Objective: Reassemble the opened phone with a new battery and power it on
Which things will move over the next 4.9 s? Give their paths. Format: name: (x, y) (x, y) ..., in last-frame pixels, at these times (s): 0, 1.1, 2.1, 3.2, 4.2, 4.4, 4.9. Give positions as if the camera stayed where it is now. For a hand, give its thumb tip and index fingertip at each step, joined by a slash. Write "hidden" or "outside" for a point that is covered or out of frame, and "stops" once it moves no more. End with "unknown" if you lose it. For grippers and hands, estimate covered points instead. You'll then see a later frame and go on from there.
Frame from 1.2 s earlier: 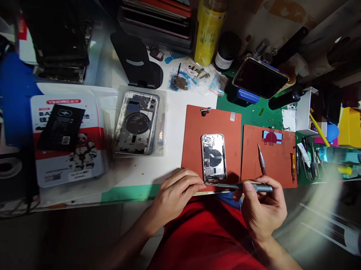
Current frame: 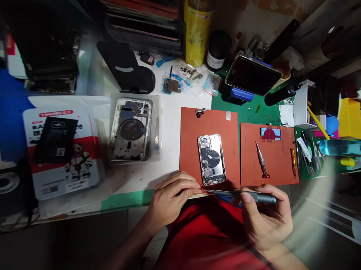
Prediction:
grey precision screwdriver: (246, 196) (243, 199) (242, 198) (233, 189) (221, 183) stops
left hand: (198, 187)/(199, 191) (199, 185)/(201, 189) (199, 186)/(203, 188) (201, 184)/(207, 171) (200, 183)/(207, 173) stops
right hand: (240, 194)/(259, 191) (234, 197)/(253, 194) (233, 196)/(250, 194) (228, 187)/(234, 194) (222, 190)/(215, 184) (219, 184)/(216, 178) (219, 186)/(214, 185)

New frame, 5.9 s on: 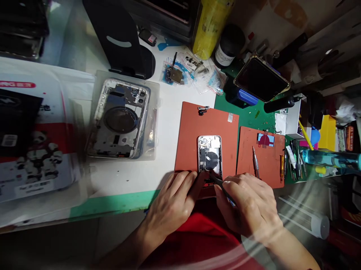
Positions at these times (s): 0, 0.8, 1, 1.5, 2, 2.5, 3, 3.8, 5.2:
grey precision screwdriver: (225, 191) (295, 178) (294, 175) (294, 179) (234, 186) (238, 191) (240, 195) (243, 201) (226, 196)
left hand: (192, 187)/(206, 177) (196, 186)/(217, 181) (197, 185)/(210, 184) (196, 184)/(203, 186) (197, 190)/(200, 189) (196, 188)/(199, 193) (195, 188)/(199, 192) (196, 187)/(201, 191) (197, 195)/(203, 192)
right hand: (221, 189)/(218, 186) (296, 173)/(306, 177) (297, 172)/(305, 177) (294, 176)/(300, 177) (237, 178)/(240, 177) (239, 186)/(248, 183) (236, 192)/(249, 189) (234, 198)/(249, 194) (224, 193)/(223, 199)

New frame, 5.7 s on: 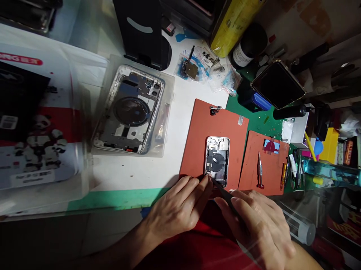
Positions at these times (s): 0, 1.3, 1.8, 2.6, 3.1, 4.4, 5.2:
grey precision screwdriver: (230, 200) (230, 197) (227, 198) (226, 193) (226, 197) hidden (240, 193)
right hand: (230, 203)/(228, 205) (228, 200)/(227, 195) (228, 204)/(223, 198) stops

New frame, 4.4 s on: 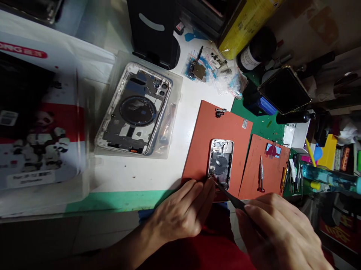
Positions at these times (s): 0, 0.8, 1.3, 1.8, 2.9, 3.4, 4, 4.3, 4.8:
grey precision screwdriver: hidden (248, 197) (242, 200) (243, 198) (242, 198) (241, 196) (317, 200) (294, 183) (289, 179)
left hand: (202, 200)/(215, 188) (203, 201)/(213, 189) (200, 200)/(214, 190) (199, 201)/(214, 191) (199, 201)/(214, 190) (200, 199)/(216, 188) (206, 192)/(217, 186) stops

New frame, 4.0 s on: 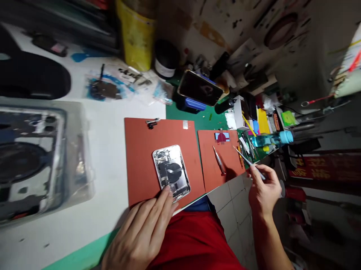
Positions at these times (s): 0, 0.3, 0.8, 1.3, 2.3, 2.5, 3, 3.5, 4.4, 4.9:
grey precision screwdriver: (252, 165) (242, 157) (238, 156) (236, 151) (237, 156) stops
opened white phone: (171, 173) (171, 173) (171, 173) (171, 173) (173, 181) (170, 191) (165, 201) (164, 202) (161, 204) (175, 185)
left hand: (167, 208)/(174, 196) (165, 210)/(175, 198) (166, 207)/(177, 199) (168, 209)/(176, 198) (156, 215)/(150, 189) (141, 197)/(147, 176) (150, 191)/(156, 185) (150, 193)/(157, 188) (150, 188)/(154, 195) (148, 192)/(150, 180)
right hand: (250, 166)/(254, 167) (243, 162)/(243, 162) (238, 161)/(235, 161) (238, 157)/(235, 156) (188, 186)/(190, 170) (189, 196)/(191, 178) (187, 203)/(189, 187) (186, 201)/(189, 186) (182, 202)/(184, 188) (188, 179)/(185, 175)

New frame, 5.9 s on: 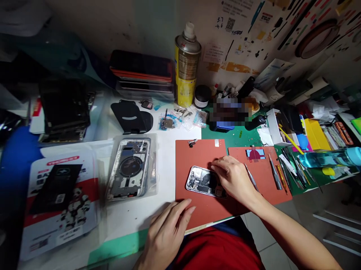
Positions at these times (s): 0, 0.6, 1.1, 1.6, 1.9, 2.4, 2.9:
opened white phone: (206, 182) (199, 186) stops
small earpiece flex cable part: (192, 143) (192, 143) (189, 157) (180, 179) (179, 180) (181, 183) (183, 183)
left hand: (190, 209)/(193, 204) (187, 207)/(192, 202) (175, 188)/(178, 175) (182, 183)/(186, 177) (181, 182)/(185, 180) (185, 184)/(188, 187) (185, 186)/(190, 187)
right hand: (214, 165)/(208, 169) (197, 145)/(193, 148) (195, 160)/(192, 163) (186, 184)/(183, 186) (188, 187)/(183, 188) (190, 184)/(188, 184) (193, 182)/(191, 187)

